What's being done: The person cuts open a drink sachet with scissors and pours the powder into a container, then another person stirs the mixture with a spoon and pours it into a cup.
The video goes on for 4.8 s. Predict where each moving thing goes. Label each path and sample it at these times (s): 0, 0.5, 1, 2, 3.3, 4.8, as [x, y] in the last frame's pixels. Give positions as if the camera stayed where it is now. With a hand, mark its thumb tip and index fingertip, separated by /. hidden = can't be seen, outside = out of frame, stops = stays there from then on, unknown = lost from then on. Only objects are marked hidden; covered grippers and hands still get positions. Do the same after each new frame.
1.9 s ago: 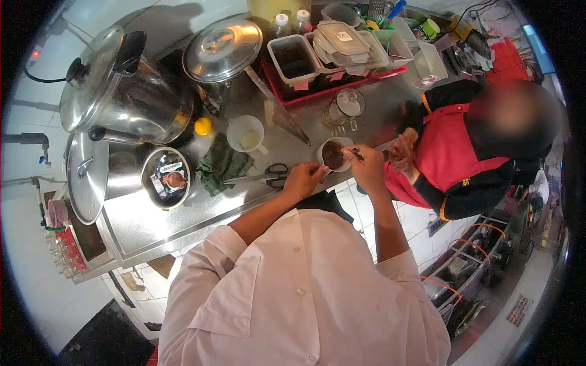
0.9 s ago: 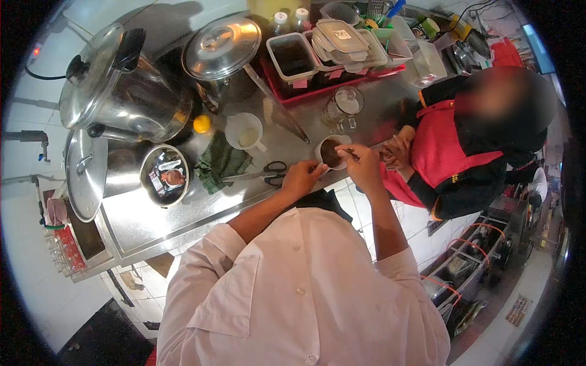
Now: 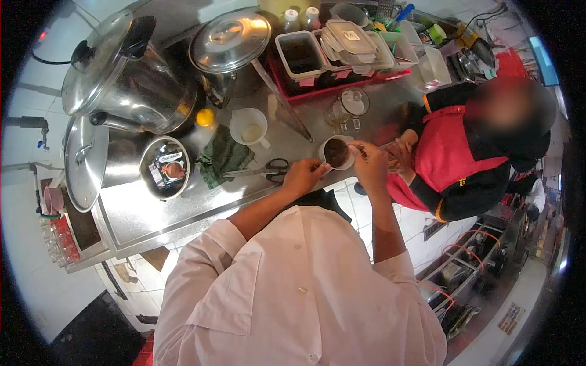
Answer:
long metal spoon: [350, 149] [353, 149] [356, 159] [353, 151] [350, 163] [355, 152]
right hand: [350, 149]/[351, 147] [356, 149]/[357, 149] [360, 157]/[360, 154] [352, 150]/[353, 146] [356, 161]/[355, 158] [367, 161]/[361, 157]

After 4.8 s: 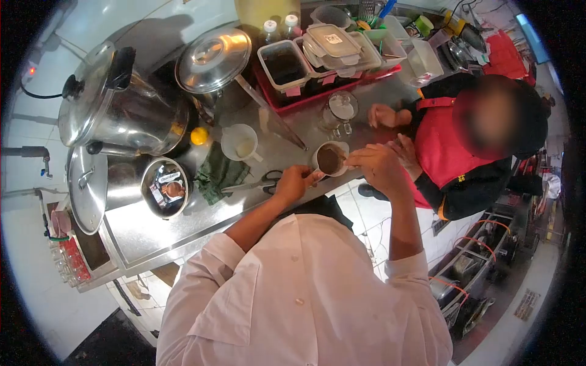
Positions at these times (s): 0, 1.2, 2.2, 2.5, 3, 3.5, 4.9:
right hand: [358, 167]/[351, 163] [349, 165]/[347, 162] [346, 166]/[344, 162] [344, 165]/[344, 161] [360, 165]/[358, 165] [344, 161]/[341, 158] [353, 168]/[353, 163]

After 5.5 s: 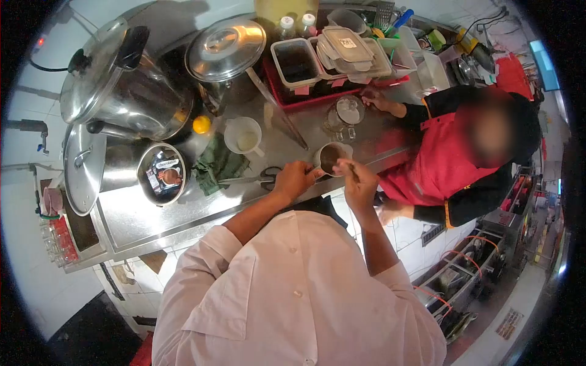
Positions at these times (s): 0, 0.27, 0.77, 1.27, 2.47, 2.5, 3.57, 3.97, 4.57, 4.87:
right hand: [349, 163]/[346, 159] [351, 160]/[351, 158] [348, 158]/[346, 155] [341, 160]/[339, 158] [353, 165]/[345, 162] [354, 166]/[345, 162] [351, 176]/[350, 174] [350, 165]/[350, 164] [353, 156]/[352, 156] [350, 156]/[350, 155]

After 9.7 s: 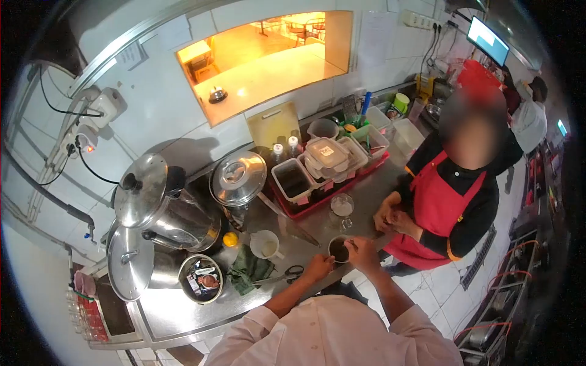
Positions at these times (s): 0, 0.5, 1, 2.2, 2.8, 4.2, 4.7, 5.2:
white plastic measuring jug with chocolate drink: [341, 249] [340, 249] [335, 252] [332, 261] [328, 261] [328, 248] [326, 241] [322, 240]
long metal spoon: [348, 244] [346, 247] [344, 252] [341, 253] [341, 257] [339, 242] [343, 239] [347, 247]
left hand: [334, 256]/[331, 266] [331, 254]/[328, 263] [329, 259]/[325, 268] [322, 268]/[322, 276] [317, 271]/[317, 281] [316, 262]/[318, 268] [313, 254]/[317, 262] [308, 250]/[313, 259]
right hand: [348, 243]/[350, 242] [345, 247]/[347, 246] [341, 250]/[343, 249] [338, 253]/[339, 251] [338, 259]/[338, 256] [339, 244]/[339, 241] [340, 242]/[341, 239] [361, 249]/[358, 246]

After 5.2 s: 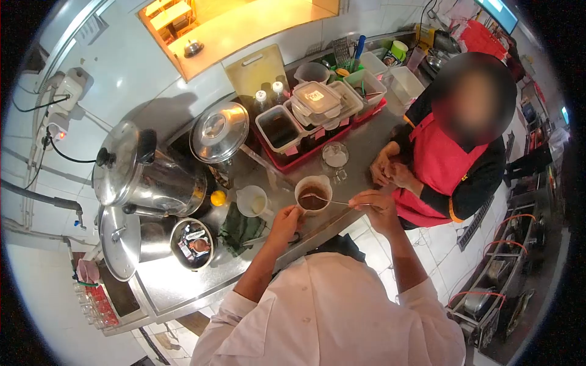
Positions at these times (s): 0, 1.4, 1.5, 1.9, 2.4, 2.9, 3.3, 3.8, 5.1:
white plastic measuring jug with chocolate drink: [313, 195] [309, 205] [308, 204] [306, 194] [319, 194] [345, 201] [346, 198] [340, 197] [319, 220]
long metal spoon: [341, 203] [387, 94] [383, 93] hidden hidden hidden hidden hidden hidden
left hand: [299, 207]/[305, 216] [297, 223]/[302, 230] [297, 224]/[302, 230] [302, 219]/[310, 223] [326, 219]/[330, 217] [347, 232]/[348, 228] [350, 232]/[352, 226] [346, 231]/[348, 228] [326, 248]/[329, 244]
right hand: [356, 206]/[353, 202] [384, 89]/[383, 93] [380, 88]/[380, 91] [381, 106]/[381, 112] [325, 204]/[335, 217] [355, 210]/[353, 217] [356, 207]/[356, 213] [351, 205]/[351, 212] [413, 199]/[373, 168]

